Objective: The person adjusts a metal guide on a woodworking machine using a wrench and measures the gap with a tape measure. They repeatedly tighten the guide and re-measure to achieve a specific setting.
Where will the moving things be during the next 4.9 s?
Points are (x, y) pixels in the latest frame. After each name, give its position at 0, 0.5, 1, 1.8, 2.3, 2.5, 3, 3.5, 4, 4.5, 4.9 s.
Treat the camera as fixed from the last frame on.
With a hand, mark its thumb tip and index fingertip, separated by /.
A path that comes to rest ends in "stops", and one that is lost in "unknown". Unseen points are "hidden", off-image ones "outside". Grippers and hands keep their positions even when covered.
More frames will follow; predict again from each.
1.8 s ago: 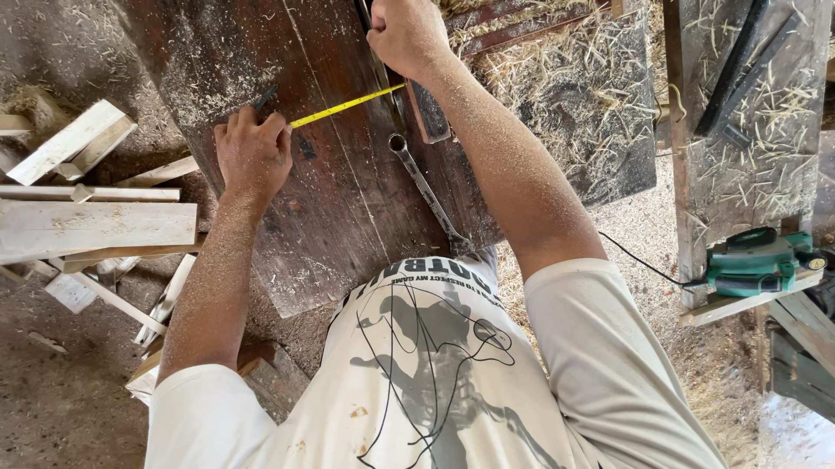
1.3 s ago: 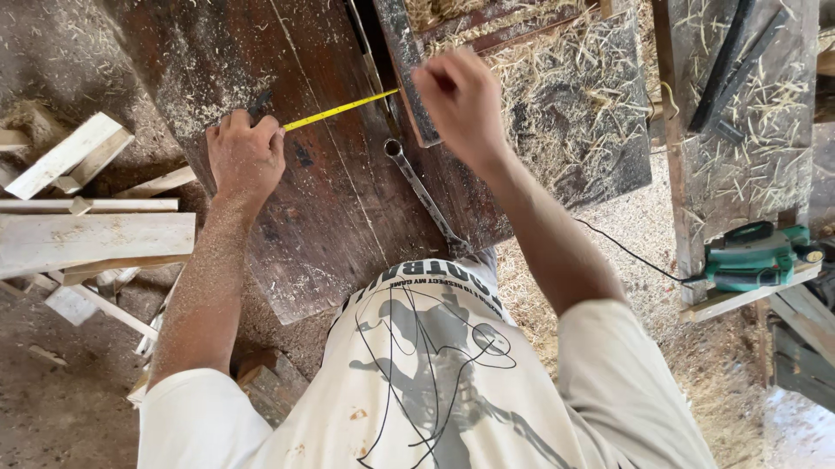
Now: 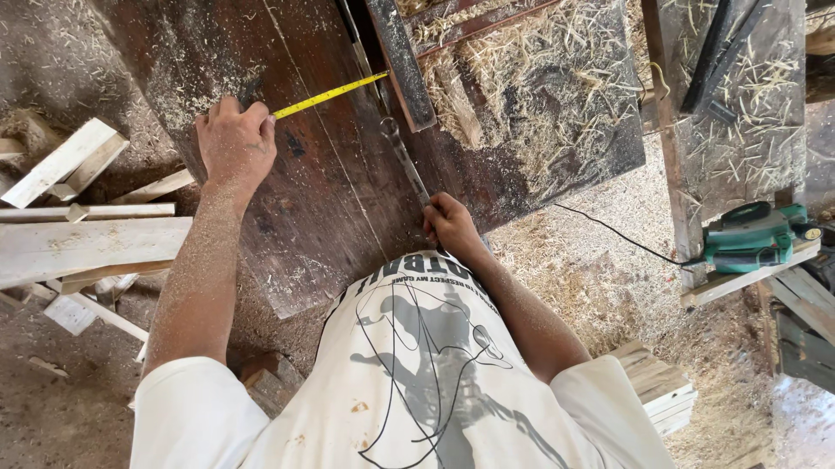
grey and orange tape measure with yellow blade: (266, 119) (265, 121) (269, 122) (269, 121) (259, 169) (277, 190) (341, 220) stops
steel ring wrench: (411, 175) (415, 176) (416, 177) (419, 175) (416, 190) (429, 188) (625, 67) outside outside outside (618, 14)
left hand: (269, 120)/(264, 123) (267, 121)/(263, 124) (271, 122)/(267, 124) (271, 123)/(267, 126) (282, 158)/(257, 135) (298, 184)/(276, 167) (415, 130)/(380, 103) (431, 112)/(389, 96) (433, 119)/(403, 113) stops
right hand: (427, 210)/(426, 213) (428, 209)/(428, 215) (429, 209)/(428, 216) (431, 209)/(431, 215) (439, 222)/(442, 228) (452, 219)/(454, 225) (619, 108)/(618, 123) outside/(722, 0) outside (661, 21)/(663, 46) (609, 48)/(599, 64)

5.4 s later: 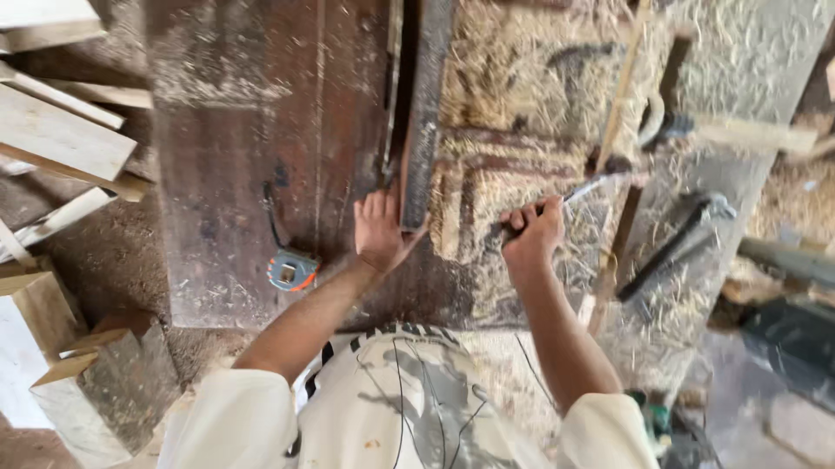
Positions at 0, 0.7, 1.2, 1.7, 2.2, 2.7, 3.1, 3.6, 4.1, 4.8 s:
grey and orange tape measure with yellow blade: (292, 271) (292, 271) (292, 271) (319, 287) (314, 327) (270, 296) (236, 226) (256, 159) (257, 152) (218, 93)
steel ring wrench: (566, 198) (567, 177) (580, 173) (526, 273) (508, 267) stops
left hand: (428, 221)/(395, 185) (412, 220)/(405, 200) (403, 246)/(393, 214) (331, 304)/(327, 263) (328, 345)/(329, 320) (274, 302)/(290, 293) (244, 230)/(236, 234) (259, 161)/(251, 164) (260, 154)/(255, 157) (223, 99)/(220, 101)
right hand: (561, 202)/(543, 211) (559, 180)/(544, 185) (577, 190)/(559, 194) (499, 303)/(509, 294) (336, 341)/(342, 329) (382, 308)/(389, 307) (395, 268)/(403, 259) (407, 292)/(412, 281) (409, 292)/(413, 282) (409, 285)/(413, 274)

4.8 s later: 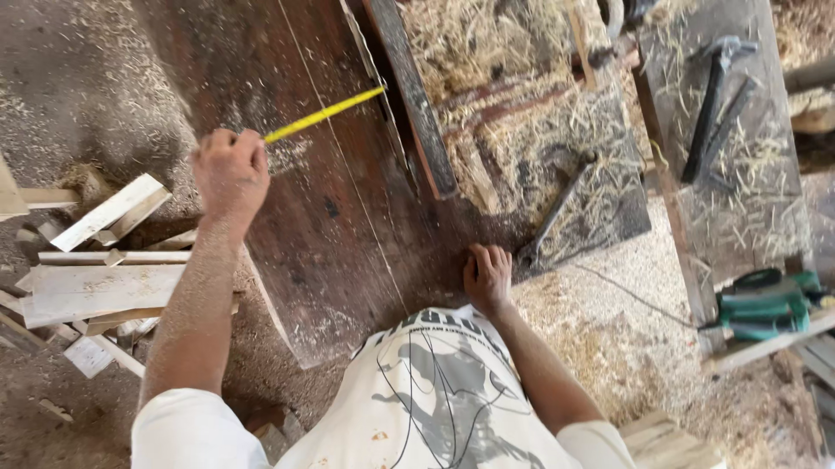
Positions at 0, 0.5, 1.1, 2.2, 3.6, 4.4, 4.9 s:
grey and orange tape measure with yellow blade: (258, 142) (232, 35) (236, 42) (234, 43) (317, 215) stops
steel ring wrench: (558, 207) (558, 207) (558, 207) (558, 207) (562, 201) outside outside
left hand: (263, 145)/(262, 148) (235, 33)/(232, 37) (239, 36)/(235, 39) (237, 37)/(235, 43) (397, 208)/(385, 187) (428, 190)/(414, 166) (434, 190)/(425, 176)
right hand: (472, 260)/(472, 247) (470, 261)/(469, 248) (473, 266)/(471, 252) (475, 263)/(472, 248) (545, 219)/(541, 224) (367, 12)/(359, 15) outside

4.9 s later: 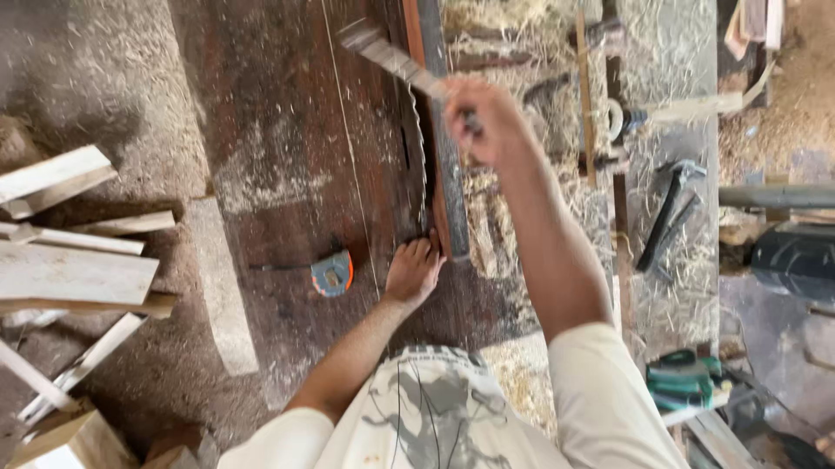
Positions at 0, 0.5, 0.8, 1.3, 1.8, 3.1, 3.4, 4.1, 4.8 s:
grey and orange tape measure with yellow blade: (331, 274) (331, 274) (331, 274) (331, 274) (331, 274) (331, 274) (372, 294) (424, 368) (288, 287)
steel ring wrench: (415, 74) (630, 166) (639, 227) (689, 22) (625, 22) (582, 184) (559, 249) (527, 266) (527, 266)
left hand: (442, 259)/(434, 244) (438, 263)/(432, 252) (438, 259)/(431, 238) (432, 253)/(426, 248) (428, 262)/(426, 261) (433, 287)/(424, 249) (394, 313)/(384, 274) (439, 373)/(445, 354) (306, 296)/(300, 298)
right hand: (445, 88)/(434, 86) (594, 226)/(583, 214) (627, 243)/(614, 252) (738, 46)/(720, 46) (673, 1)/(647, 7) (576, 213)/(567, 223) (547, 286)/(555, 277) (444, 367)/(444, 366) (477, 329)/(477, 327)

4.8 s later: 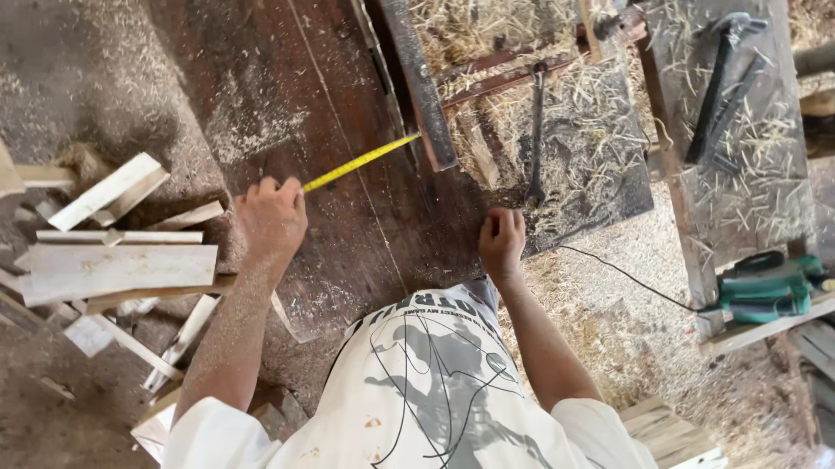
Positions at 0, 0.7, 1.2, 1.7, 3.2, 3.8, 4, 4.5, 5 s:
grey and orange tape measure with yellow blade: (294, 194) (291, 183) (287, 172) (288, 167) (200, 102) (211, 32) stops
left hand: (302, 194)/(297, 197) (295, 181)/(292, 183) (288, 170)/(287, 175) (290, 166)/(290, 171) (209, 103)/(207, 107) (215, 31)/(214, 34) stops
right hand: (492, 214)/(491, 212) (486, 224)/(488, 220) (486, 226)/(488, 220) (486, 226)/(488, 220) (482, 226)/(484, 221) (477, 229)/(478, 223) (478, 228)/(479, 221) stops

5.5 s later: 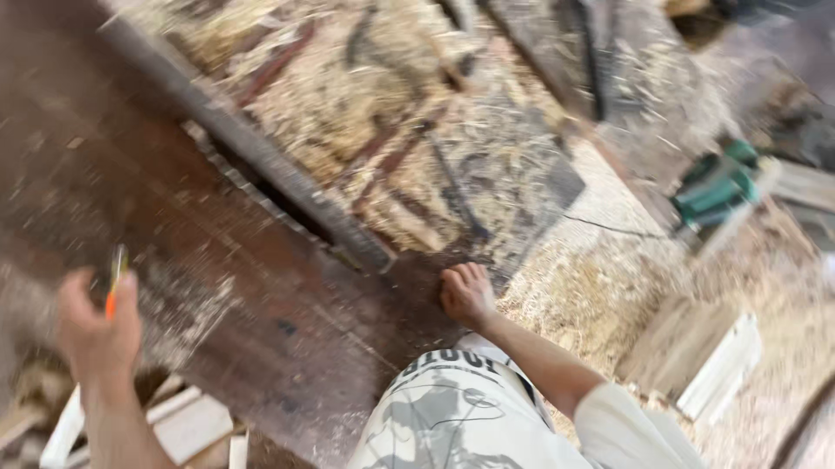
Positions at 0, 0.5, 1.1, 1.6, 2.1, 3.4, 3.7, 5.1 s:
grey and orange tape measure with yellow blade: (112, 297) (377, 358) (625, 199) (688, 138) (683, 177) stops
claw hammer with black handle: (591, 59) (591, 59) (591, 59) (591, 59) (640, 54) (409, 346) (409, 335) (206, 322)
left hand: (125, 286)/(102, 285) (355, 321)/(380, 321) (510, 275)/(508, 273) (503, 280)/(496, 289) (519, 283)/(515, 291) (419, 282)/(396, 272) stops
right hand: (447, 284)/(443, 272) (424, 289)/(424, 283) (619, 200)/(627, 193) (650, 118)/(659, 103) (623, 54)/(625, 51) (371, 338)/(378, 335) (373, 336)/(378, 334) (174, 336)/(183, 327)

